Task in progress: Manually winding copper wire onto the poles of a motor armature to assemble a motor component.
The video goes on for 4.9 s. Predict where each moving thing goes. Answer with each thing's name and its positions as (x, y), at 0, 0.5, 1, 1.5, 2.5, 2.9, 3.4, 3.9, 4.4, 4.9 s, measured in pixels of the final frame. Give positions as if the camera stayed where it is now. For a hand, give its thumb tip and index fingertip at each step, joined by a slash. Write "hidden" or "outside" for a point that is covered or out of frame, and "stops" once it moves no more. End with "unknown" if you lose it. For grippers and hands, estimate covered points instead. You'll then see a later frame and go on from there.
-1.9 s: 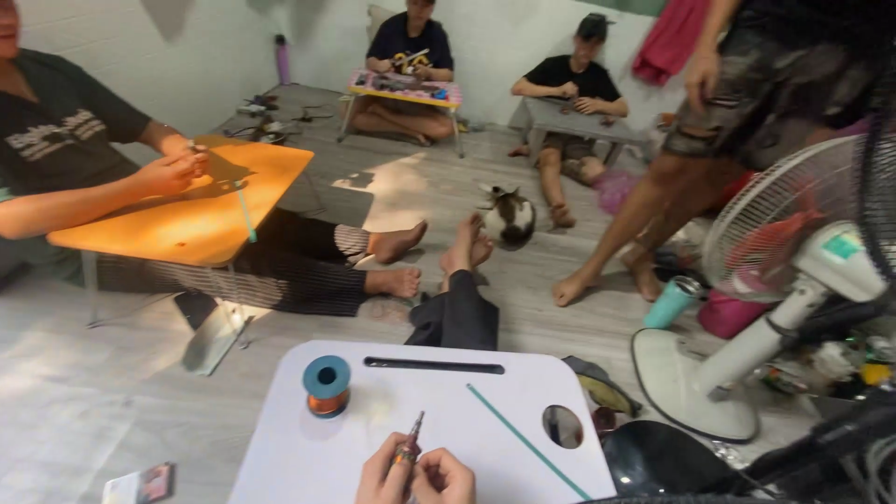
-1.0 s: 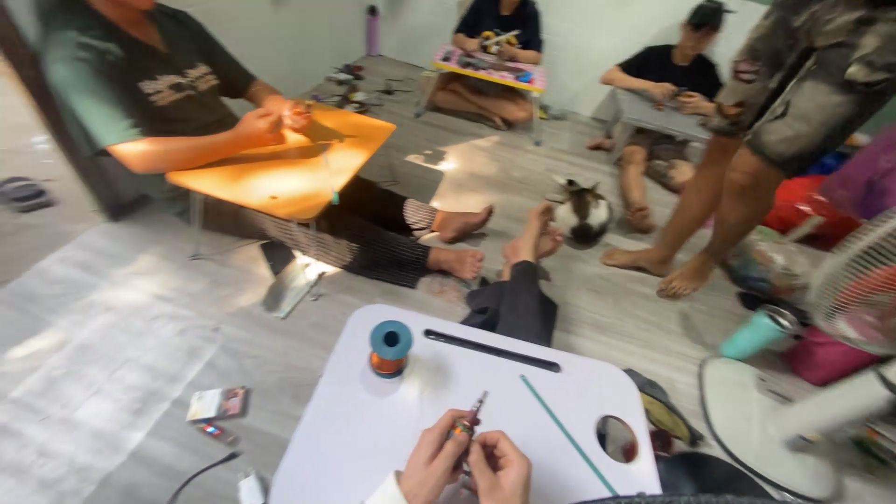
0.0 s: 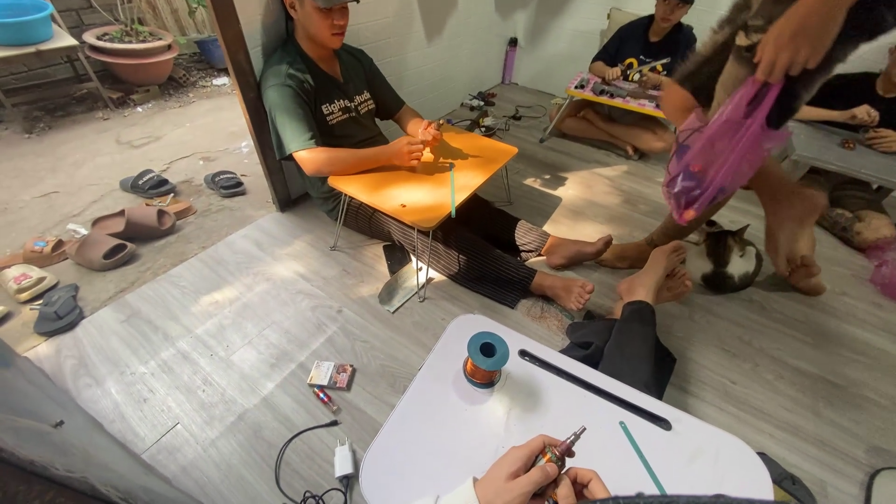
copper-wound motor armature: (550, 459) (561, 461) (562, 470) (567, 471) (567, 471) (564, 469) (563, 470) (574, 462) (567, 466) (566, 468)
left hand: (550, 467)/(571, 455) (561, 470)/(580, 463) (552, 470)/(580, 465) (559, 472)/(585, 463) (564, 489)/(586, 467) (566, 487)/(585, 468) (571, 485)/(577, 467) (566, 462)/(585, 448) (565, 484)/(584, 462) (575, 489)/(589, 467)
right hand: (567, 482)/(560, 481) (577, 489)/(572, 484) (570, 480)/(568, 496) (577, 491)/(579, 503) (578, 491)/(581, 503) (577, 489)/(578, 501) stops

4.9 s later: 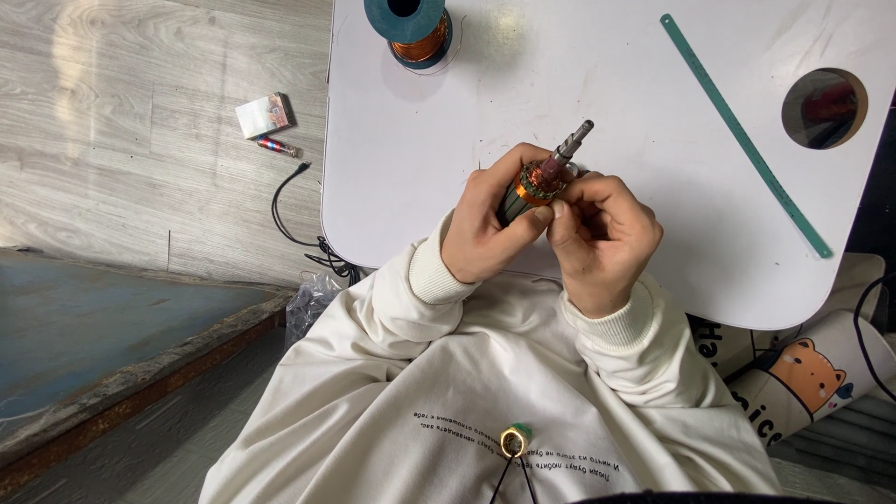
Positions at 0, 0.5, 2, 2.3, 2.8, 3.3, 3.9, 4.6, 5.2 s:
left hand: (553, 210)/(571, 169) (532, 174)/(567, 146) (544, 216)/(571, 175) (544, 217)/(572, 176) (531, 197)/(555, 162) (540, 180)/(571, 139) (545, 204)/(573, 158) (547, 215)/(570, 170) (546, 207)/(562, 158)

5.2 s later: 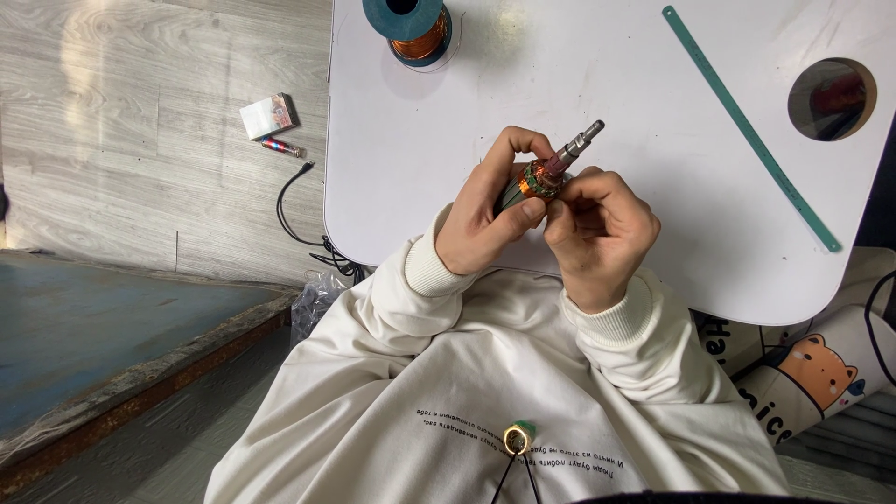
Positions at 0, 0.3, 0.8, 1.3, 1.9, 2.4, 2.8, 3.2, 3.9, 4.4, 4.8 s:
left hand: (542, 202)/(559, 153) (534, 191)/(545, 149) (525, 173)/(557, 136) (531, 185)/(565, 152) (538, 209)/(547, 193) (521, 181)/(546, 157) (526, 189)/(559, 147) (535, 202)/(561, 156) (535, 209)/(559, 173) (519, 190)/(543, 156) (519, 166)/(560, 137)

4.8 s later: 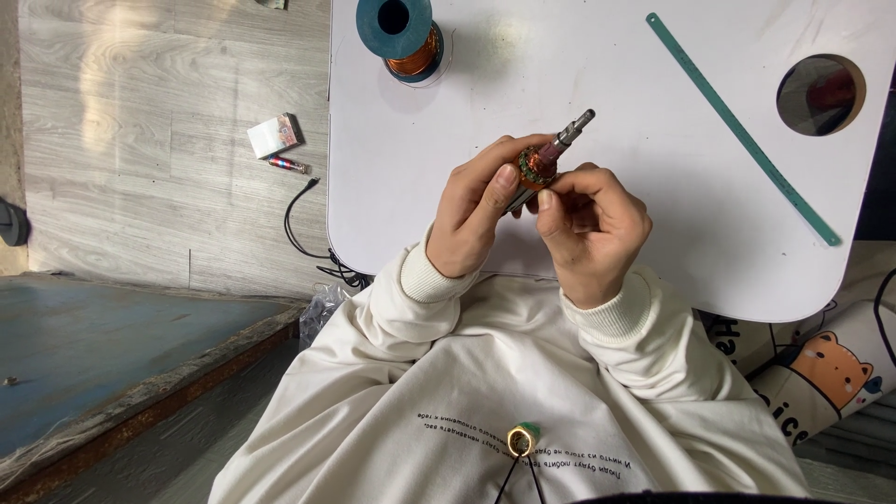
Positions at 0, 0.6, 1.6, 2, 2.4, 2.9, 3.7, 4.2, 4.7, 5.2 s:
left hand: (511, 167)/(553, 136) (527, 195)/(554, 150) (539, 213)/(555, 177) (522, 196)/(537, 162) (517, 180)/(549, 148) (520, 181)/(552, 154) (513, 165)/(556, 127) (523, 197)/(562, 152) (536, 203)/(565, 161) (549, 205)/(563, 160)

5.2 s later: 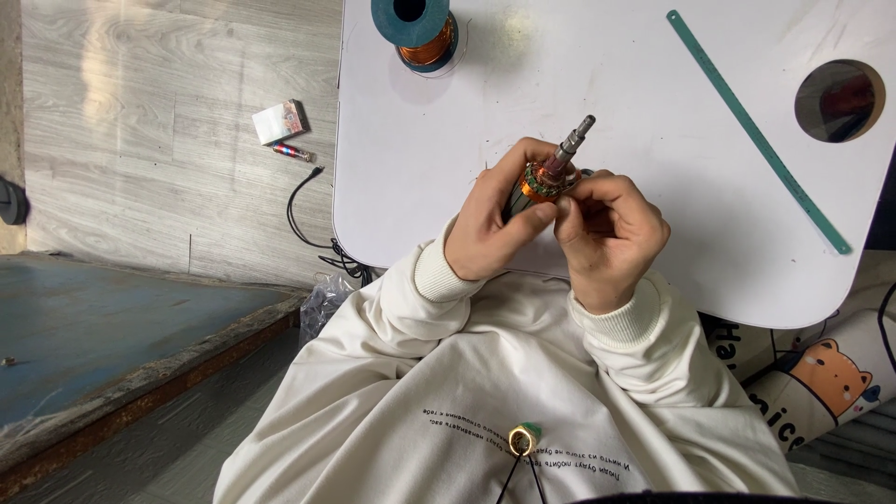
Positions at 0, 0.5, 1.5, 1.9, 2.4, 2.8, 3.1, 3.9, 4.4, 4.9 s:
left hand: (558, 204)/(573, 157) (525, 173)/(568, 143) (536, 199)/(567, 157) (543, 199)/(571, 159) (532, 199)/(571, 162) (551, 209)/(577, 159) (533, 202)/(573, 164) (543, 190)/(563, 124) (530, 196)/(561, 158) (535, 211)/(566, 169)

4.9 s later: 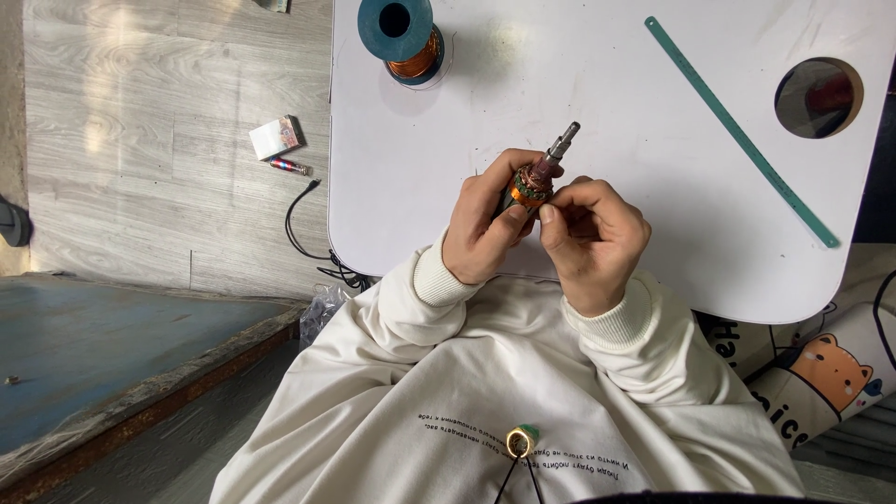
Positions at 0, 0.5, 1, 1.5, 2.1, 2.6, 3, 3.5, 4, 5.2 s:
copper-wound motor armature: (528, 189) (527, 188) (523, 187) (528, 191) (528, 199) (529, 205) (532, 204) (527, 207) (537, 194) (540, 196)
left hand: (524, 212)/(554, 170) (533, 215)/(556, 174) (511, 193)/(540, 163) (514, 200)/(544, 163) (524, 223)/(552, 177) (526, 229)/(558, 189) (532, 231)/(561, 186) (547, 235)/(560, 192) (510, 188)/(557, 174) (538, 229)/(566, 179)
right hand: (546, 199)/(549, 211) (541, 202)/(547, 214) (541, 201)/(545, 211) (547, 217)/(553, 226) (548, 219)/(557, 228) (550, 226)/(559, 232) (556, 227)/(564, 233) (551, 226)/(562, 229) (555, 215)/(566, 221) (554, 215)/(564, 219)

